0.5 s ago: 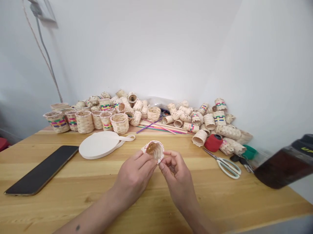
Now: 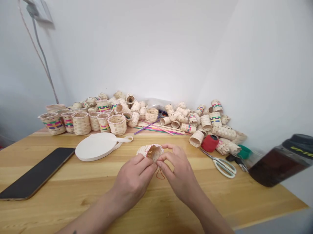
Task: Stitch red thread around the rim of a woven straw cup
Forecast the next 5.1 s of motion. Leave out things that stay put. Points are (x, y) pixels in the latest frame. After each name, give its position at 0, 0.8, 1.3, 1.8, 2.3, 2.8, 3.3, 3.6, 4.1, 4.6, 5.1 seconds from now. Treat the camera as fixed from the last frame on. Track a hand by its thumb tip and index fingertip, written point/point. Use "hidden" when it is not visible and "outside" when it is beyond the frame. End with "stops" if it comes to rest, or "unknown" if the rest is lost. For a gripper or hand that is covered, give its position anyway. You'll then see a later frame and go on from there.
woven straw cup with red-stitched rim: (151, 153) (149, 175) (153, 174) (153, 175) (153, 176) (149, 157) (148, 155) (148, 154) (147, 152) (149, 154) (150, 155)
needle with red thread: (160, 174) (177, 156) (160, 161) (159, 166) (164, 169) (164, 166) (163, 162) (161, 160) stops
left hand: (155, 169)/(160, 168) (151, 162)/(154, 168) (153, 164)/(156, 162) (156, 166)/(157, 168) (156, 168)/(158, 151) (154, 164)/(149, 145) (154, 164)/(146, 144) (153, 161)/(146, 143) (150, 159)/(149, 143) (147, 158)/(155, 147) (148, 159)/(156, 149)
right hand: (160, 159)/(159, 163) (189, 117)/(187, 124) (162, 161)/(160, 162) (161, 164)/(158, 170) (163, 164)/(160, 171) (169, 158)/(164, 154) (167, 159)/(162, 160) (165, 159)/(161, 160) stops

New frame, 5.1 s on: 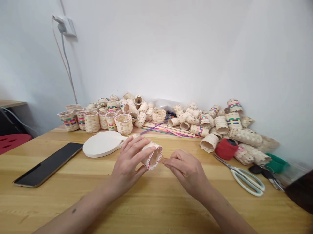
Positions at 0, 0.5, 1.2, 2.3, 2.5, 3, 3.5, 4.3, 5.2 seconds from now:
woven straw cup with red-stitched rim: (150, 155) (152, 158) (153, 158) (154, 161) (154, 161) (151, 164) (150, 165) (148, 165) (146, 173)
needle with red thread: (162, 161) (163, 166) (162, 168) hidden hidden hidden hidden (163, 178) (165, 183)
left hand: (149, 160)/(156, 149) (149, 162)/(158, 151) (151, 165)/(156, 150) (157, 171)/(165, 162) (157, 171)/(165, 161) (158, 176)/(162, 156) (161, 181)/(160, 153) (158, 176)/(157, 152) (157, 178)/(160, 160)
right hand: (168, 163)/(163, 165) (167, 163)/(162, 167) (163, 168)/(163, 170) (160, 173)/(155, 175) (160, 173)/(156, 174) (159, 171)/(159, 179) (161, 166)/(161, 173) (157, 172)/(158, 173) (154, 156)/(155, 161)

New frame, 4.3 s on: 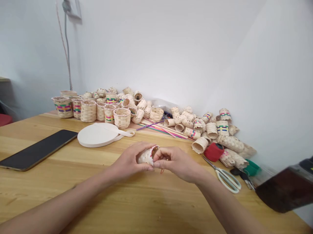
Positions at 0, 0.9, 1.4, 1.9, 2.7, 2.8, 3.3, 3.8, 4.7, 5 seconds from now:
woven straw cup with red-stitched rim: (147, 157) (144, 166) (150, 162) (149, 146) (152, 155) (151, 153) (147, 152) (148, 153) (152, 154) (151, 155)
needle with red thread: (162, 170) (163, 174) (156, 154) (159, 140) (154, 167) stops
left hand: (156, 168)/(156, 147) (155, 170)/(158, 154) (154, 168)/(157, 150) (151, 155)/(149, 138) (148, 158)/(153, 146) (148, 158)/(153, 144) (150, 155)/(151, 156) (150, 155)/(151, 158) (150, 155)/(148, 160) (148, 158)/(147, 162)
right hand: (156, 164)/(157, 165) (154, 150)/(154, 154) (157, 107)/(160, 113) (173, 91)/(171, 105) (159, 153)/(155, 150) (157, 152)/(155, 154) (154, 157)/(153, 156) (154, 156)/(153, 156) (153, 159)/(154, 160) (156, 156)/(152, 159)

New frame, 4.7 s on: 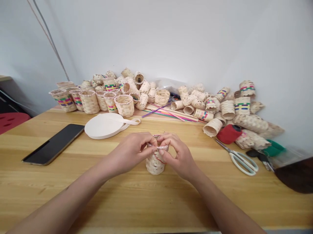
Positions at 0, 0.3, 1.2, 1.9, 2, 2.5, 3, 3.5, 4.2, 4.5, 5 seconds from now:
woven straw cup with red-stitched rim: (156, 159) (155, 160) (156, 159) (155, 159) (155, 159) (155, 161) (166, 137) (173, 136) stops
needle with red thread: (160, 160) (160, 160) (160, 160) (160, 160) (160, 160) (160, 160) (160, 160) (166, 161) (165, 153) (169, 150) (169, 150)
white-handled scissors: (240, 160) (240, 160) (240, 160) (240, 160) (240, 160) (240, 160) (240, 160) (237, 160) (207, 181) (193, 184) (180, 136)
left hand: (157, 148)/(155, 153) (155, 150)/(154, 155) (156, 151)/(156, 155) (157, 151)/(156, 155) (157, 150)/(156, 155) (158, 154)/(159, 153) (153, 150)/(159, 141) (148, 150)/(155, 151) (158, 147)/(158, 152) (157, 151)/(158, 152) (160, 147)/(163, 147)
right hand: (161, 151)/(162, 152) (163, 148)/(159, 152) (164, 149)/(161, 151) (163, 149)/(161, 153) (164, 148)/(162, 153) (161, 152)/(158, 155) (254, 155)/(245, 149) (250, 166)/(238, 157) (216, 189)/(201, 162) (192, 192)/(180, 174) (183, 140)/(177, 132)

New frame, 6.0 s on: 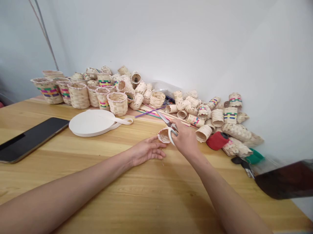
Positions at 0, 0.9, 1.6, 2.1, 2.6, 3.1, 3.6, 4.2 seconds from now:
woven straw cup with red-stitched rim: (165, 135) (165, 135) (165, 135) (165, 135) (165, 135) (165, 135) (187, 136) (166, 129)
needle with red thread: (163, 158) (159, 150) (158, 149) (158, 151) (157, 153) (157, 157) stops
white-handled scissors: (170, 130) (177, 146) (181, 165) (176, 162) (193, 178) (235, 181) stops
left hand: (163, 147)/(165, 139) (155, 148)/(153, 155) (153, 150)/(148, 157) (154, 156)/(148, 161) (159, 168)/(159, 172) (166, 153)/(166, 144) (184, 140)/(177, 118) (166, 132)/(164, 118)
right hand: (172, 131)/(169, 123) (172, 147)/(173, 140) (171, 157)/(174, 164) (166, 156)/(172, 162) (197, 180)/(187, 165) (229, 164)/(227, 152) (185, 144)/(182, 128) (172, 136)/(170, 124)

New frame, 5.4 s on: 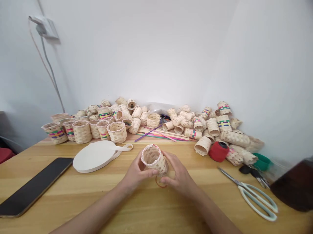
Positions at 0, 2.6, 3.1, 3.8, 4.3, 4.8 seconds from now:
woven straw cup with red-stitched rim: (155, 161) (52, 141) (49, 142) (58, 141) (67, 139) (67, 139)
left hand: (159, 170)/(154, 149) (54, 149)/(50, 137) (51, 153)/(50, 150) unknown

